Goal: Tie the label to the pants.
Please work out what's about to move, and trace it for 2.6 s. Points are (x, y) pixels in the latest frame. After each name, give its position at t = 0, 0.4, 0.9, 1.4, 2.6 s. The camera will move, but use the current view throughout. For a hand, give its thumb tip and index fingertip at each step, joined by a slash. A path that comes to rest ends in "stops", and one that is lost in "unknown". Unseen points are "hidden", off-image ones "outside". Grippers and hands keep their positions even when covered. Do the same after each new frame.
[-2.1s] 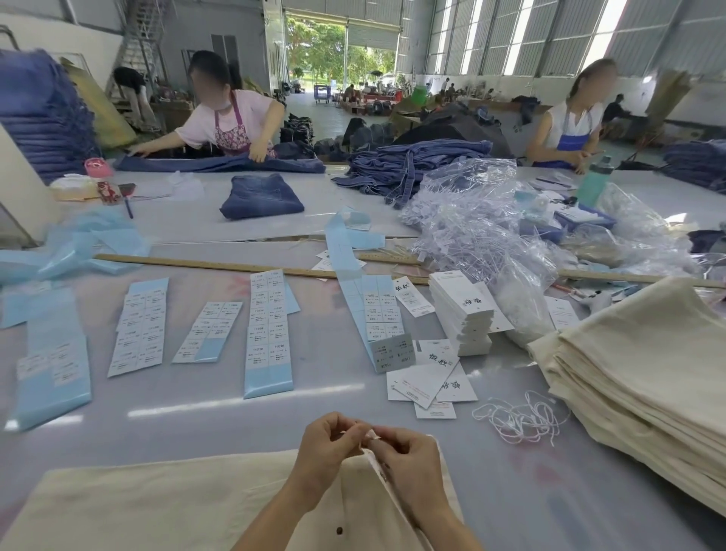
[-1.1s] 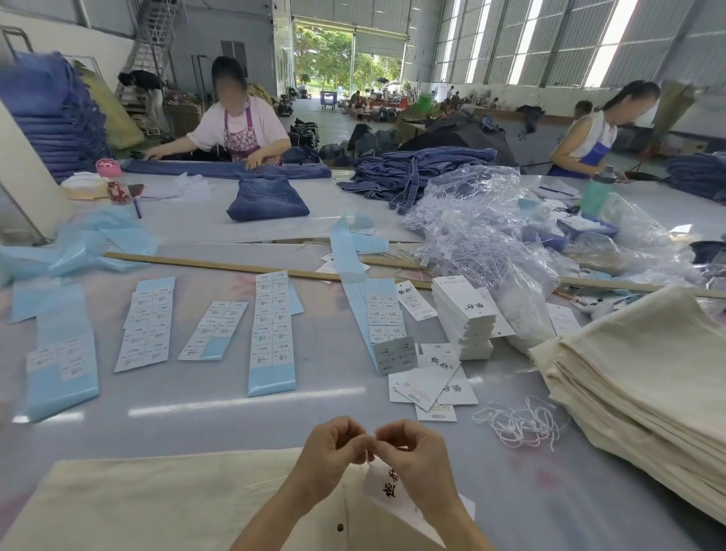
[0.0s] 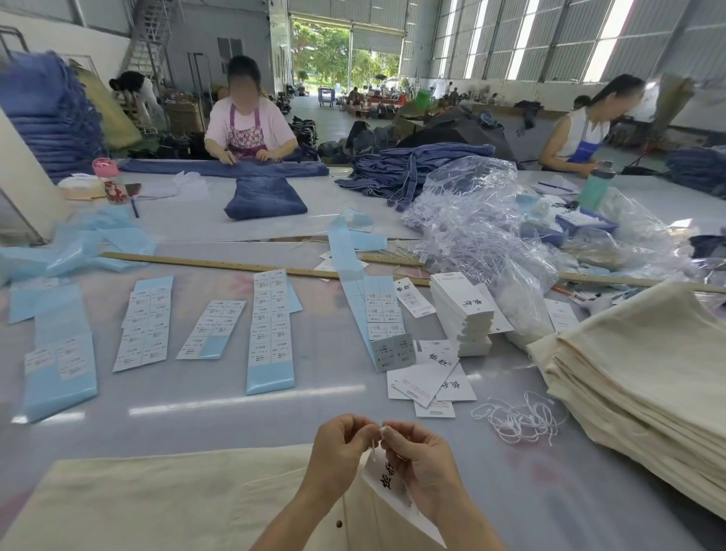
white hang tag with black lettering: (394, 485) (393, 485) (400, 479) (398, 487) (409, 485)
left hand: (372, 426)/(378, 435) (372, 427)/(378, 436) (380, 432)/(382, 436) (386, 434)/(381, 441) (383, 437)/(386, 445)

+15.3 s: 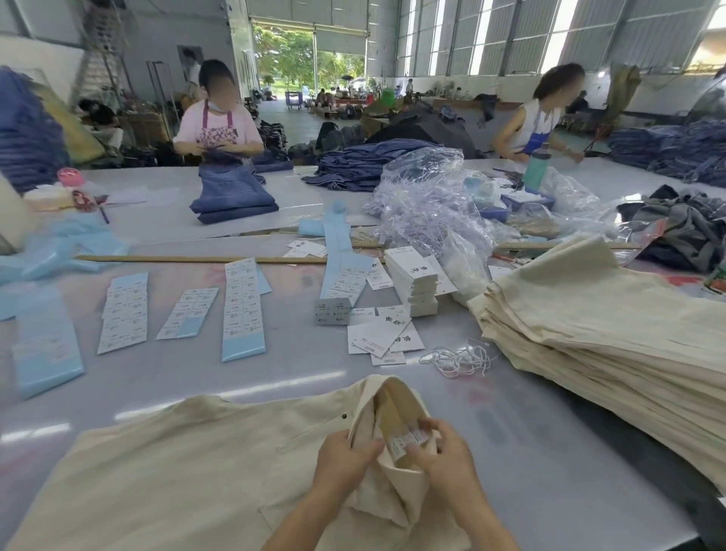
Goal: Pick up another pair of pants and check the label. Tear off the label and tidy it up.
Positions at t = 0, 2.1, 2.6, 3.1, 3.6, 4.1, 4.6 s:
cream pants: (244, 477) hidden (242, 454) (242, 454) hidden hidden hidden
long blue sticker backing strip: (343, 273) (343, 273) (343, 273) (343, 273) (343, 273) (343, 273) (329, 278)

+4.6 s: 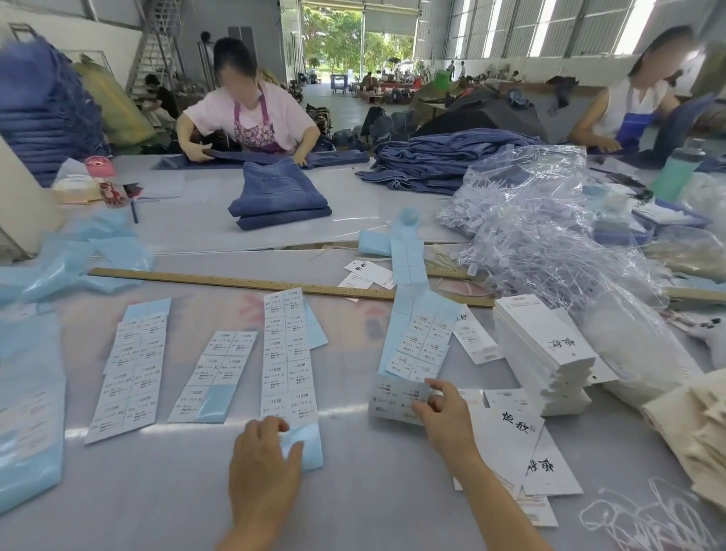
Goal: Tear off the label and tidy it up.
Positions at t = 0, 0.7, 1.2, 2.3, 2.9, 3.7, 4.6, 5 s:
long blue sticker backing strip: (414, 339) (379, 352) (375, 339) (374, 339) (374, 356) (376, 362) stops
small white sticker label: hidden (388, 401) (360, 397) (360, 397) (371, 424) (498, 444) (511, 442) (502, 446)
left hand: (299, 439)/(289, 430) (348, 387)/(354, 403) (357, 391)/(350, 403) (361, 394)/(356, 399) (341, 394)/(346, 406) (481, 400)/(473, 427) (503, 420)/(503, 423) (502, 419)/(498, 420)
right hand: (415, 404)/(423, 383) (400, 407)/(397, 375) (360, 409)/(357, 394) (364, 409)/(360, 402) (392, 419)/(381, 437) (505, 459)/(512, 469) (523, 462)/(499, 466) (518, 466)/(491, 467)

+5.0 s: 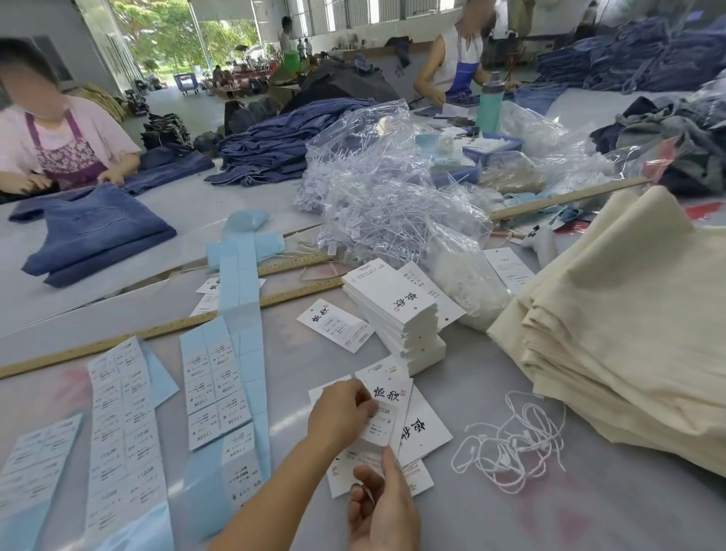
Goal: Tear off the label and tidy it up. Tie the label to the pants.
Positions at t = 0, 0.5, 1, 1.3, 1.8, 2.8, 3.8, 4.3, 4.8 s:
white hang tag with black lettering: (386, 409) (386, 409) (385, 408) (383, 398) (384, 420) (324, 538) outside outside outside
thin white string: hidden hidden hidden hidden (486, 442) (370, 490) outside hidden outside
left hand: (374, 395)/(370, 398) (374, 407)/(381, 396) (398, 434)/(376, 406) (409, 424)/(381, 412) (354, 421)/(357, 432) outside/(386, 538) outside outside outside
right hand: (385, 443)/(362, 456) (385, 445)/(365, 452) (387, 491)/(378, 486) (448, 492)/(445, 488) (470, 407)/(465, 410) (365, 485)/(367, 497) outside unknown

